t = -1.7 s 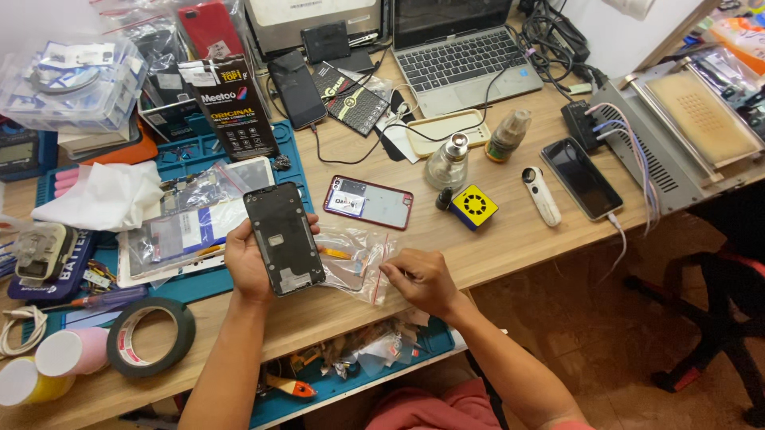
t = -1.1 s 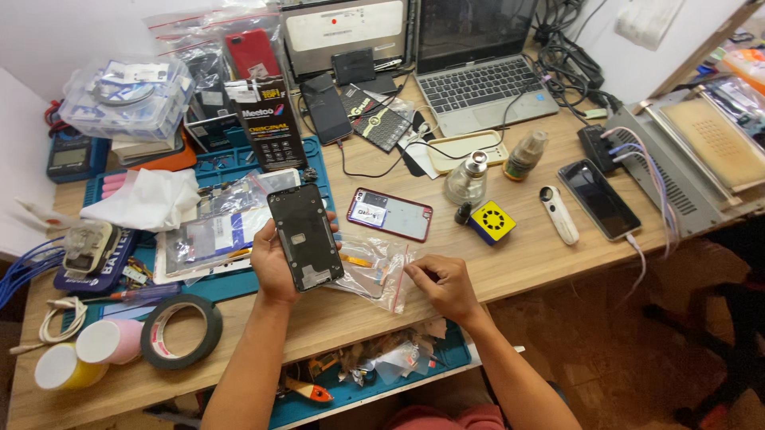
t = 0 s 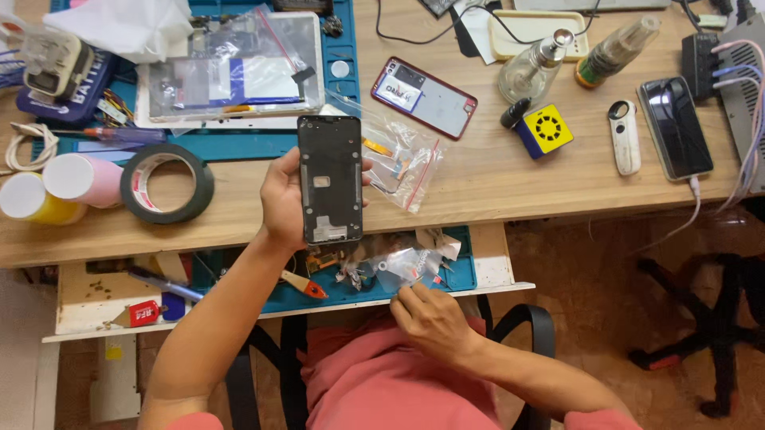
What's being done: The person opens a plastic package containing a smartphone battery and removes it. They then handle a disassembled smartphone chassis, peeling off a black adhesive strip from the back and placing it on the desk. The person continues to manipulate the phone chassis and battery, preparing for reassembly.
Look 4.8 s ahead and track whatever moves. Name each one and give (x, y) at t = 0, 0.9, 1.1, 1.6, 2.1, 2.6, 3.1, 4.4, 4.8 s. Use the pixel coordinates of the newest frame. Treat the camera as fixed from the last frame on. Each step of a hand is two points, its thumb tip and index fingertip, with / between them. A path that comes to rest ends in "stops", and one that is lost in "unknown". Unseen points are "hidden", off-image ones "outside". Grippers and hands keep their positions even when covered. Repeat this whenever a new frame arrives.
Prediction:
smartphone chassis: (330, 179) (324, 188) (323, 188) (325, 188) (326, 188) (327, 189) (360, 77) (365, 99) (368, 101)
black adhesive sheet: (331, 177) (326, 187) (324, 186) (326, 186) (327, 186) (328, 187) (362, 75) (367, 97) (370, 99)
small white tissue wad: (445, 244) (445, 244) (438, 284) (437, 278) (420, 276) (428, 249) (569, 134) (568, 48) (558, 49)
white desk drawer with blue mat: (293, 284) (289, 311) stops
left hand: (301, 155)/(356, 150) (296, 164)/(343, 162) (291, 164)/(340, 164) (295, 164)/(344, 167) (299, 163)/(345, 168) (298, 164)/(345, 163) (328, 43)/(382, 47) (341, 56)/(395, 76) (344, 61)/(397, 76)
right hand: (409, 301)/(405, 314) (438, 303)/(443, 303) (436, 293)/(435, 280) (434, 278)/(431, 274) (411, 270)/(410, 269) (418, 253)/(409, 249) (544, 128)/(552, 116) (571, 47)/(561, 46) (567, 50)/(558, 51)

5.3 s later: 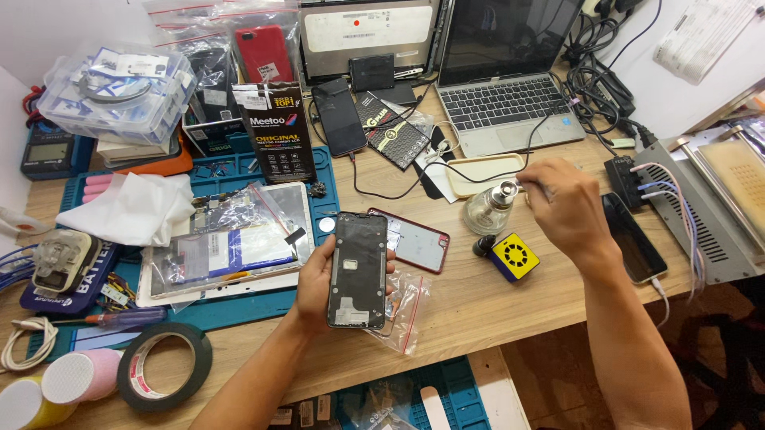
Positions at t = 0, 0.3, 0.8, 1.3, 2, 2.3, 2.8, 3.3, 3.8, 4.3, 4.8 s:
smartphone chassis: (357, 271) (356, 271) (360, 271) (355, 267) (357, 271) (357, 271) (362, 278) (364, 284) (361, 278) (337, 256) (340, 258)
black adhesive sheet: (359, 269) (358, 268) (362, 269) (356, 264) (358, 269) (358, 269) (363, 275) (365, 281) (362, 276) (338, 254) (340, 256)
small white tissue wad: (525, 186) (502, 214) (515, 224) (393, 284) (385, 282) (384, 284) (387, 274) (393, 263) (393, 273) (429, 281) (448, 299)
left hand: (340, 239)/(384, 246) (337, 240)/(383, 246) (340, 241)/(384, 249) (338, 242)/(369, 238) (338, 246)/(368, 243) (341, 247)/(371, 244) (346, 246)/(378, 245) (352, 257)/(381, 256) (345, 248)/(372, 244) (305, 234)/(346, 224) (312, 235)/(355, 228)
right hand: (526, 187)/(518, 187) (490, 214)/(481, 211) (500, 226)/(491, 215) (395, 291)/(388, 290) (391, 281)/(388, 288) (391, 282)/(389, 290) (397, 273)/(391, 277) (401, 263)/(397, 267) (402, 278)/(400, 279) (429, 281)/(427, 280) (368, 301)/(370, 284)

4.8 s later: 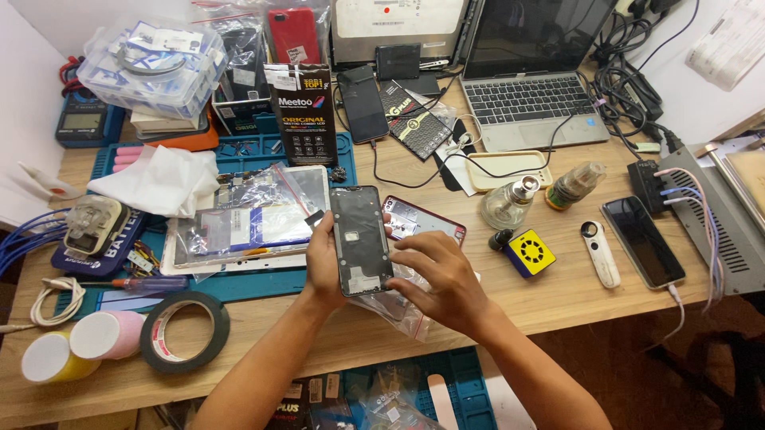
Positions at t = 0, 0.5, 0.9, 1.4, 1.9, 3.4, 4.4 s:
smartphone chassis: (361, 240) (373, 254) (381, 259) (388, 268) stops
black adhesive sheet: (361, 238) (374, 231) (388, 209) (401, 225) (391, 225) (404, 222) (413, 218)
left hand: (335, 216)/(377, 212) (350, 222)/(384, 219) (360, 233)/(394, 233) (373, 248)/(397, 232) (375, 250)/(392, 230) (379, 253)/(401, 241) (382, 247)/(407, 244)
right hand: (388, 283)/(391, 266) (388, 250)/(388, 248) (406, 242)/(430, 174) (388, 235)/(398, 225) (392, 222)/(392, 225) (400, 217)/(400, 217) (406, 214)/(405, 215)

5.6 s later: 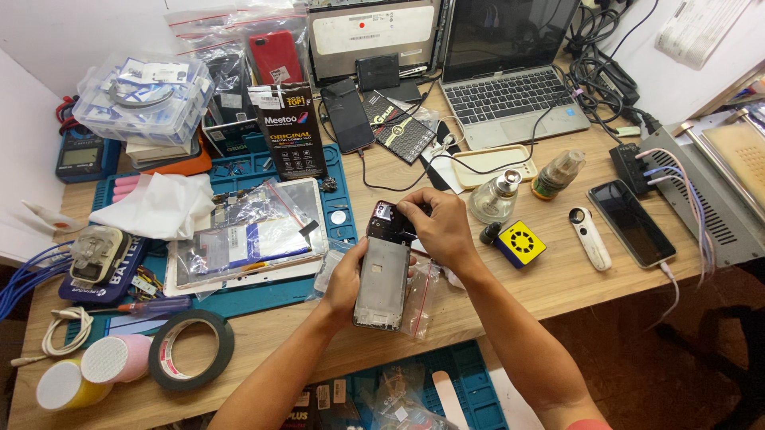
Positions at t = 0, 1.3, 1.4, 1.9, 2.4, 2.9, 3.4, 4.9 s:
smartphone chassis: (384, 275) (381, 270) (381, 270) (377, 267) (377, 266) (376, 265) (371, 265) (339, 245)
black adhesive sheet: (408, 217) (402, 209) (403, 208) (407, 204) (411, 201) (412, 200) (415, 196) (362, 191)
left hand: (373, 248)/(395, 243) (371, 244)/(395, 243) (370, 243)/(394, 243) (365, 238)/(391, 237) (365, 238)/(389, 237) (360, 235)/(386, 235) (352, 233)/(382, 236) (312, 222)/(352, 216)
right hand: (402, 209)/(400, 210) (398, 219)/(401, 219) (400, 217)/(403, 217) (405, 210)/(409, 213) (407, 206)/(409, 212) (410, 202)/(409, 207) (414, 193)/(413, 200) (380, 200)/(370, 175)

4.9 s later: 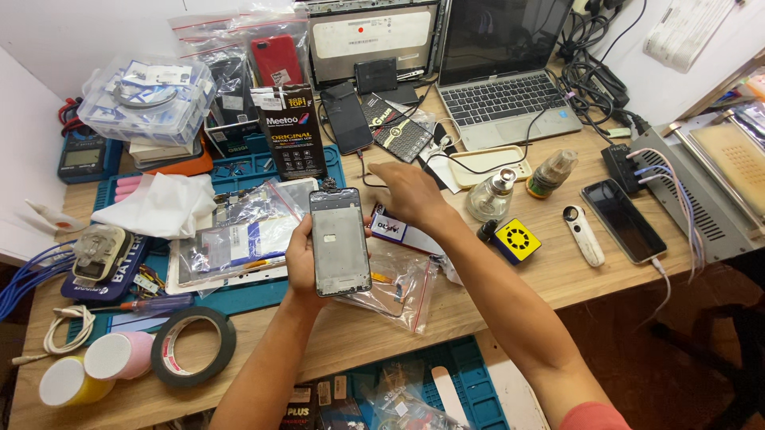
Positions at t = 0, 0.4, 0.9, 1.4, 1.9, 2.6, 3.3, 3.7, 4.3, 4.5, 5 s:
smartphone chassis: (339, 241) (349, 248) (363, 254) (365, 255) (367, 257) (367, 257) (371, 263) (367, 260) (368, 261) (366, 259) (359, 253)
small white tissue wad: (451, 271) (451, 271) (449, 262) (493, 250) (527, 177) (505, 183) (392, 236) (394, 293) (393, 242) (391, 267) (385, 298)
left hand: (314, 220)/(352, 214) (327, 224)/(364, 221) (341, 226)/(380, 229) (343, 227)/(383, 230) (347, 227)/(383, 232) (349, 228)/(377, 230) (355, 239)/(380, 235) (352, 232)/(376, 232) (352, 235)/(377, 235) (350, 230)/(375, 230) (335, 233)/(367, 226)
right hand: (379, 199)/(370, 175) (448, 221)/(449, 218) (449, 273)/(447, 254) (490, 257)/(482, 247) (520, 182)/(515, 179) (513, 183)/(506, 186) (400, 243)/(394, 245) (396, 288)/(392, 288) (395, 243)/(392, 243) (389, 269)/(387, 268) (390, 305)/(385, 304)

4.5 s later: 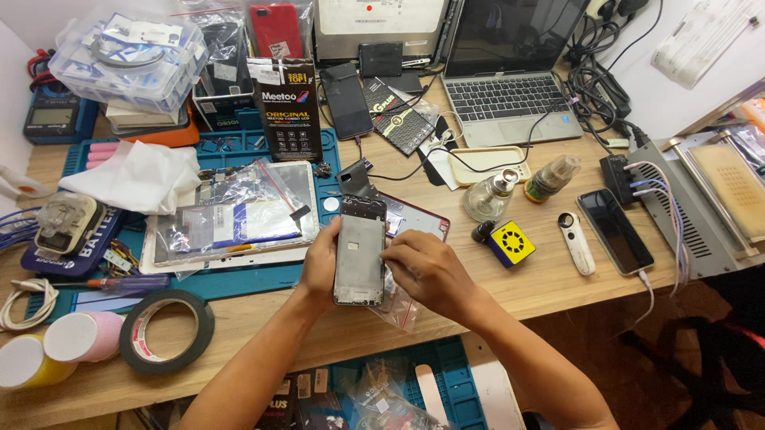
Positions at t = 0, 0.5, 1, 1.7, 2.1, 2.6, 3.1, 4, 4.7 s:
smartphone chassis: (361, 251) (354, 244) (345, 241) (330, 239) (330, 225) (333, 223) (326, 228) (314, 232) (329, 238)
small white tissue wad: (387, 262) (380, 294) (381, 281) (417, 289) (521, 177) (510, 177) (509, 176) (360, 277) (338, 295)
left hand: (347, 219)/(373, 221) (331, 221)/(364, 216) (322, 218)/(359, 211) (297, 223)/(339, 204) (293, 221)/(331, 195) (298, 227)/(310, 189) (286, 229)/(324, 194) (275, 237)/(314, 202) (293, 222)/(352, 209)
right hand: (386, 264)/(384, 263) (385, 301)/(380, 300) (383, 293)/(377, 286) (398, 281)/(394, 280) (521, 183)/(519, 180) (517, 182)/(516, 183) (511, 179)/(507, 175) (364, 276)/(358, 276) (344, 299)/(340, 297)

